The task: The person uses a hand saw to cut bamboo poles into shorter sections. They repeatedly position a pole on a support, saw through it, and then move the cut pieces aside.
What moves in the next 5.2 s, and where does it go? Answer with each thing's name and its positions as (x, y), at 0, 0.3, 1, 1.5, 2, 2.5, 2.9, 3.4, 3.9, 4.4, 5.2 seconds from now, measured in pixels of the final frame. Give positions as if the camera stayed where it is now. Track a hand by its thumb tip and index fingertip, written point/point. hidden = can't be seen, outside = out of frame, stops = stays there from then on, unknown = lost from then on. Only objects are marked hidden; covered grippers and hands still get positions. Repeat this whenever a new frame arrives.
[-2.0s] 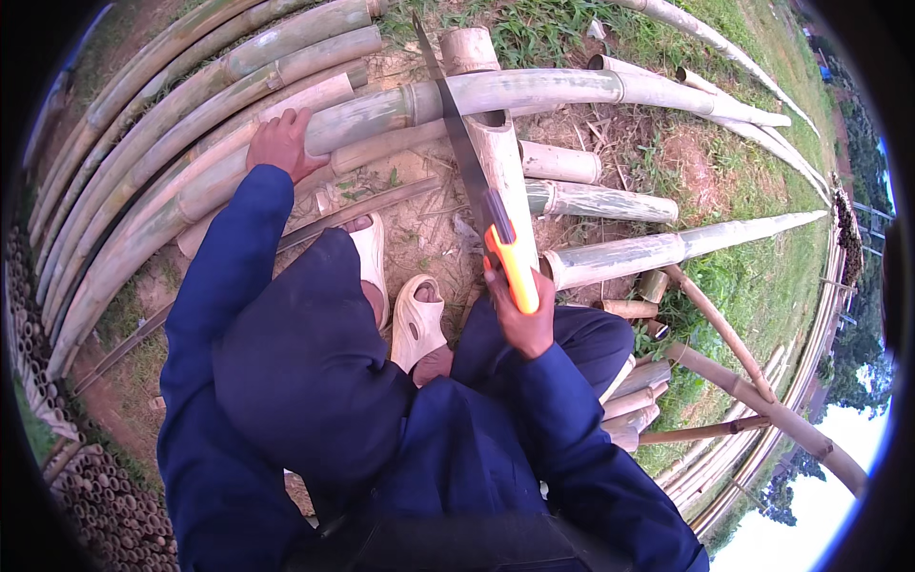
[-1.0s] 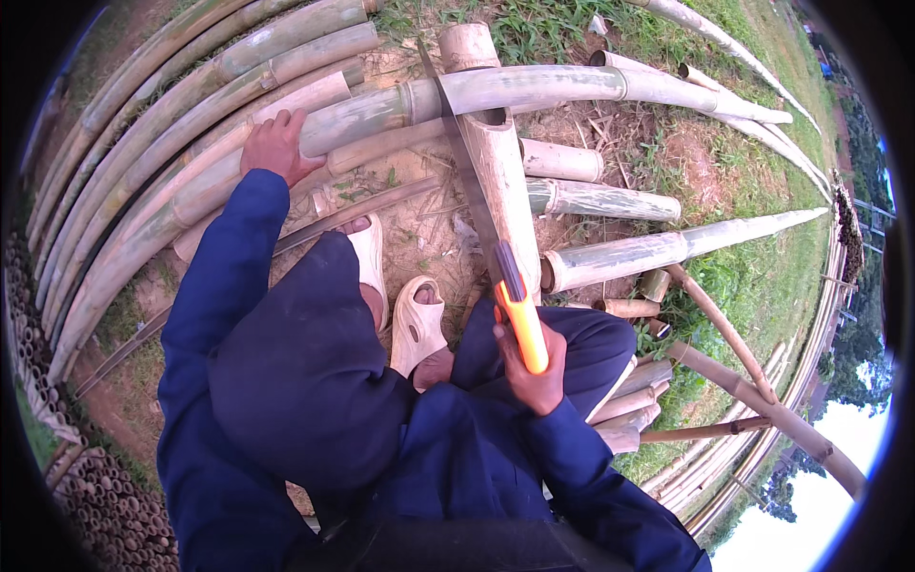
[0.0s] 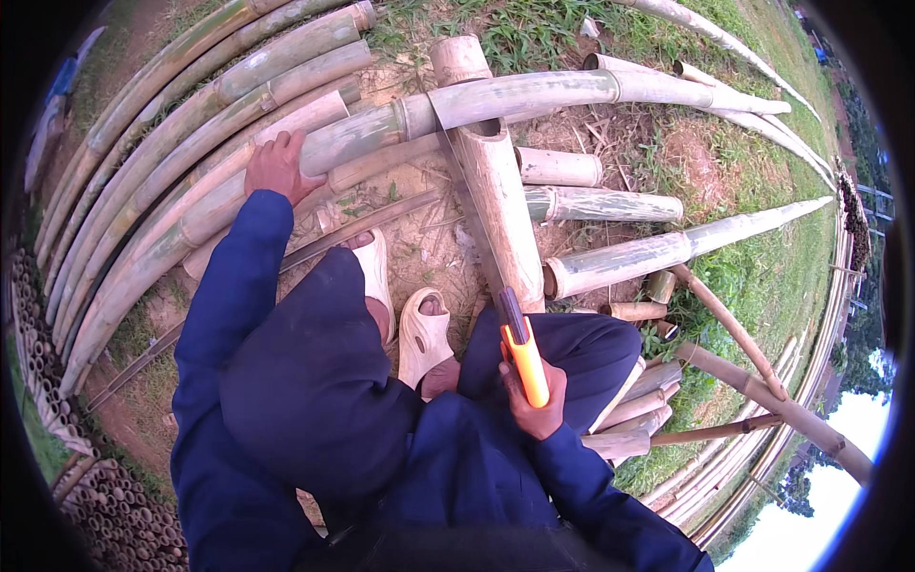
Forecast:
orange-handled hand saw: (506, 297) (459, 162) (504, 296) (499, 277) (500, 268) (463, 144) (486, 212) (474, 183) (479, 194) (483, 205) (534, 350)
green-gray bamboo pole: (229, 197) (229, 198) (230, 199) (230, 201) (230, 200) (226, 217) (238, 259) stops
long pale bamboo pole: (618, 86) (616, 87) (613, 88) (612, 83) (612, 86) (625, 93) (639, 120) stops
right hand: (501, 364)/(505, 339) (462, 239)/(469, 243) (498, 358)/(502, 332) (494, 334)/(495, 316) (492, 325)/(495, 307) (467, 211)/(478, 219) (483, 273)/(486, 266) (479, 250)/(484, 247) (487, 262)/(494, 261) (485, 271)/(493, 276) (530, 392)/(535, 369)

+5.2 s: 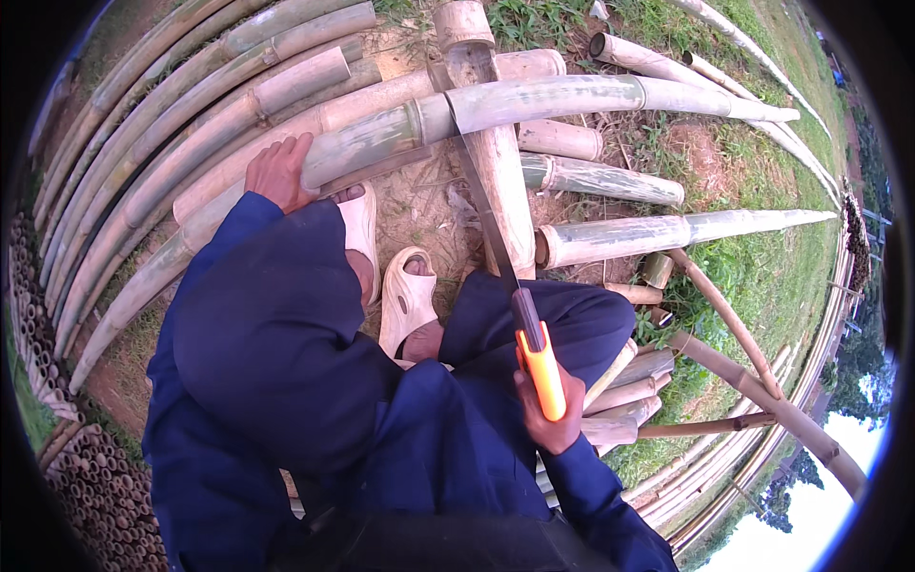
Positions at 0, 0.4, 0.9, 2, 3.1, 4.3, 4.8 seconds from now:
orange-handled hand saw: (520, 303) (489, 186) (478, 156) (471, 151) (497, 231) (513, 304) (517, 308)
right hand: (515, 348)/(521, 323) (488, 261)/(495, 252) (480, 233)/(487, 232) (475, 230)/(480, 226) (493, 289)/(496, 276) (504, 346)/(508, 325) (508, 351)/(512, 332)

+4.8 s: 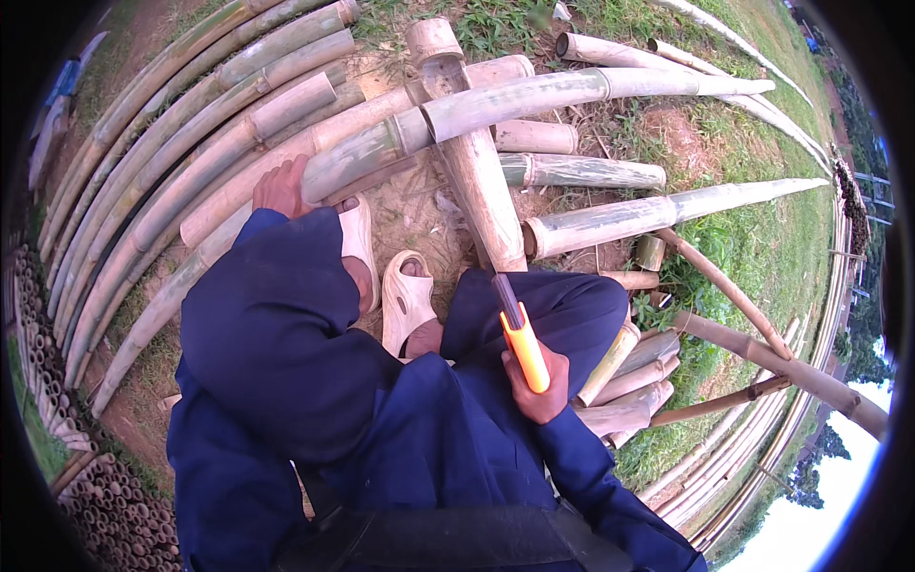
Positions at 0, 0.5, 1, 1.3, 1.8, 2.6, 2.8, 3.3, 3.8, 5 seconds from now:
orange-handled hand saw: (505, 292) (494, 261) (462, 207) (623, 314) (634, 364) (564, 409) stops
green-gray bamboo pole: (229, 233) (226, 234) (230, 232) (320, 170) (305, 159) (337, 197) (357, 208) (256, 279) (241, 289) (198, 199)
left hand: (323, 205)/(307, 161) (317, 202)/(307, 162) (306, 204)/(300, 171) (301, 199)/(296, 165) (296, 190)/(289, 157) (287, 218)/(276, 187) (290, 223)/(279, 192) (335, 236)/(325, 207) (296, 245)/(273, 225) (118, 239)/(141, 228)
right hand: (503, 339)/(505, 320) (494, 311)/(496, 297) (482, 281)/(486, 271) (597, 373)/(605, 361) (600, 401)/(611, 394) (606, 380)/(610, 362) (578, 280)/(577, 264) (424, 227)/(393, 174) (428, 208)/(403, 176) (544, 128)/(533, 68)

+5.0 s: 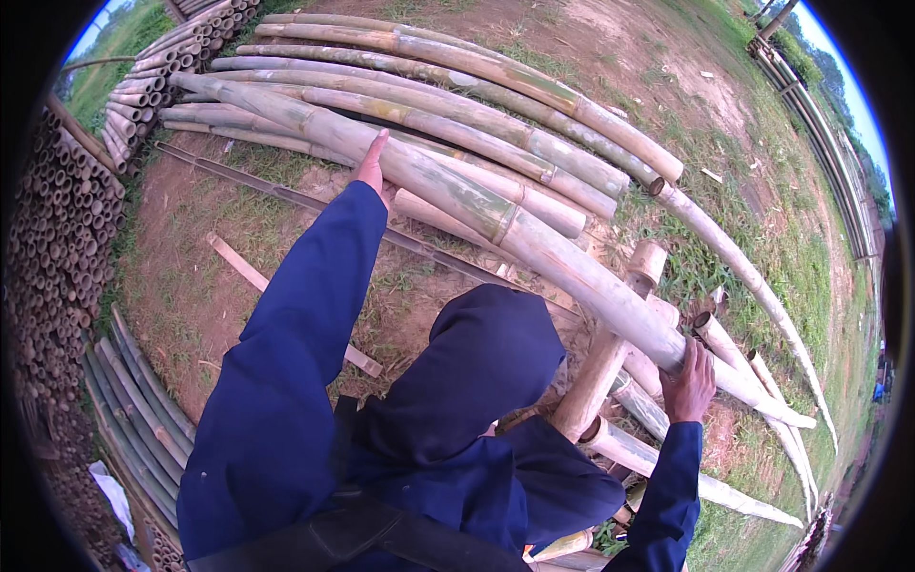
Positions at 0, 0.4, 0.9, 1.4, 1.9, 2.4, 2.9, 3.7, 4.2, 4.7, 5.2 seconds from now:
green-gray bamboo pole: (443, 186) (496, 153) (491, 107) stops
long pale bamboo pole: (751, 395) (751, 395) (751, 395) (751, 395) (751, 395) (730, 387) (717, 374) (726, 382) (705, 352) (625, 305) (599, 287)
left hand: (384, 130)/(385, 142) (434, 112)/(407, 118) (422, 188)/(407, 154) (516, 297)/(541, 308) (652, 332)/(664, 320) (649, 332)/(655, 301) (644, 345)/(652, 302) (651, 354)/(666, 322) (535, 258)/(565, 223) (343, 204)/(367, 167) (340, 209)/(363, 171)
right hand: (666, 371)/(693, 334) (663, 307)/(681, 273) (613, 218)/(618, 185) (568, 413)/(585, 391) (559, 482)/(581, 471) (571, 474)/(584, 469) (577, 478)/(589, 474) (576, 479)/(587, 476) (573, 476)/(583, 474) (474, 402)/(485, 386) (587, 326)/(618, 296)

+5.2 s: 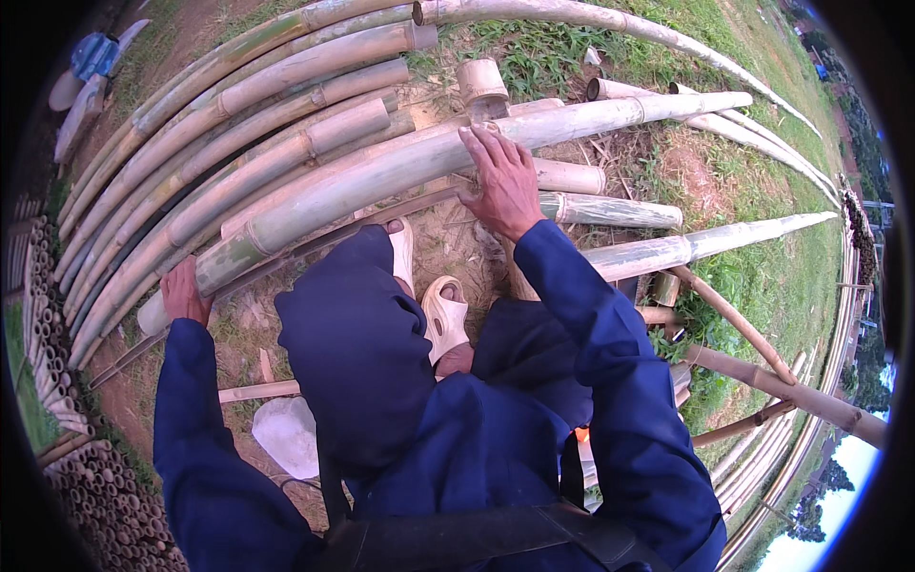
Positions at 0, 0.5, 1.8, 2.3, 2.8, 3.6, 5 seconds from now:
long pale bamboo pole: (436, 152) (467, 141) (369, 177) (391, 130) (373, 134) (388, 134) (340, 146)
long thin bamboo strip: (279, 262) (279, 262) (279, 262) (279, 262) (258, 276) (263, 319) (280, 271)
left hand: (208, 295)/(191, 256) (192, 301)/(177, 263) (253, 257)/(227, 206) (266, 224)/(247, 185) (325, 240)/(305, 216) (442, 145)/(432, 110) (179, 301)/(181, 321)
right hand: (464, 192)/(466, 142) (450, 155)/(444, 141) (330, 193)/(333, 130) (456, 214)/(461, 179) (447, 210)/(435, 190) (439, 270)/(441, 255) (496, 206)/(498, 197)

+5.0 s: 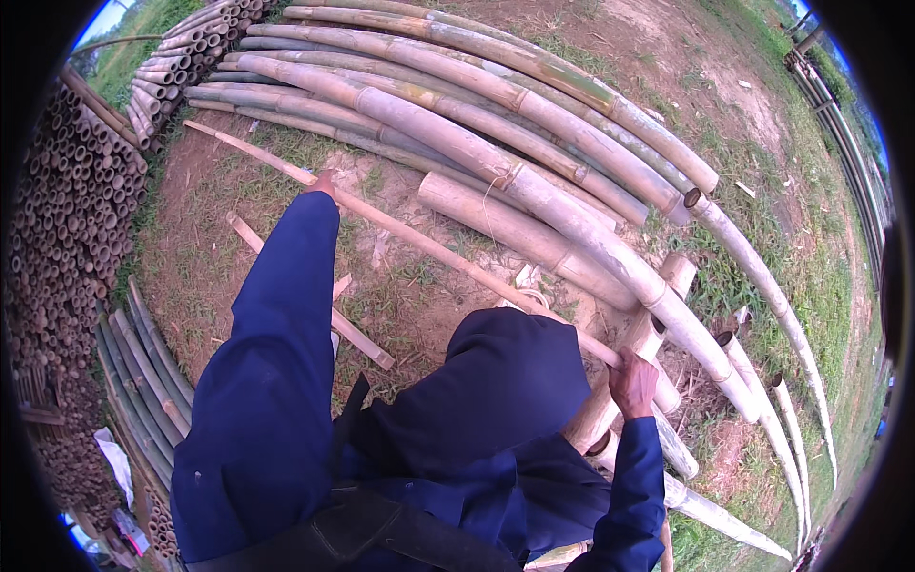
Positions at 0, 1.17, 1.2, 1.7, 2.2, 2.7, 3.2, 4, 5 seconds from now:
long thin bamboo strip: (422, 242) (509, 184) (507, 185) (575, 219) (591, 236) (543, 198) (495, 172) (474, 149) (470, 161)
left hand: (330, 169)/(312, 181) (487, 163)/(489, 165) (487, 163)/(488, 166) (544, 207)/(530, 179) (592, 274)/(621, 236) (595, 273)/(611, 249) (526, 231)/(543, 205) (528, 203)/(526, 172) (512, 215)/(507, 184)
right hand: (612, 364)/(620, 360) (702, 376)/(715, 351) (700, 375)/(713, 350) (681, 330)/(690, 311) (674, 329)/(686, 307) (675, 345)/(690, 314) (634, 312)/(647, 276) (631, 289)/(627, 266) (627, 293)/(636, 267)

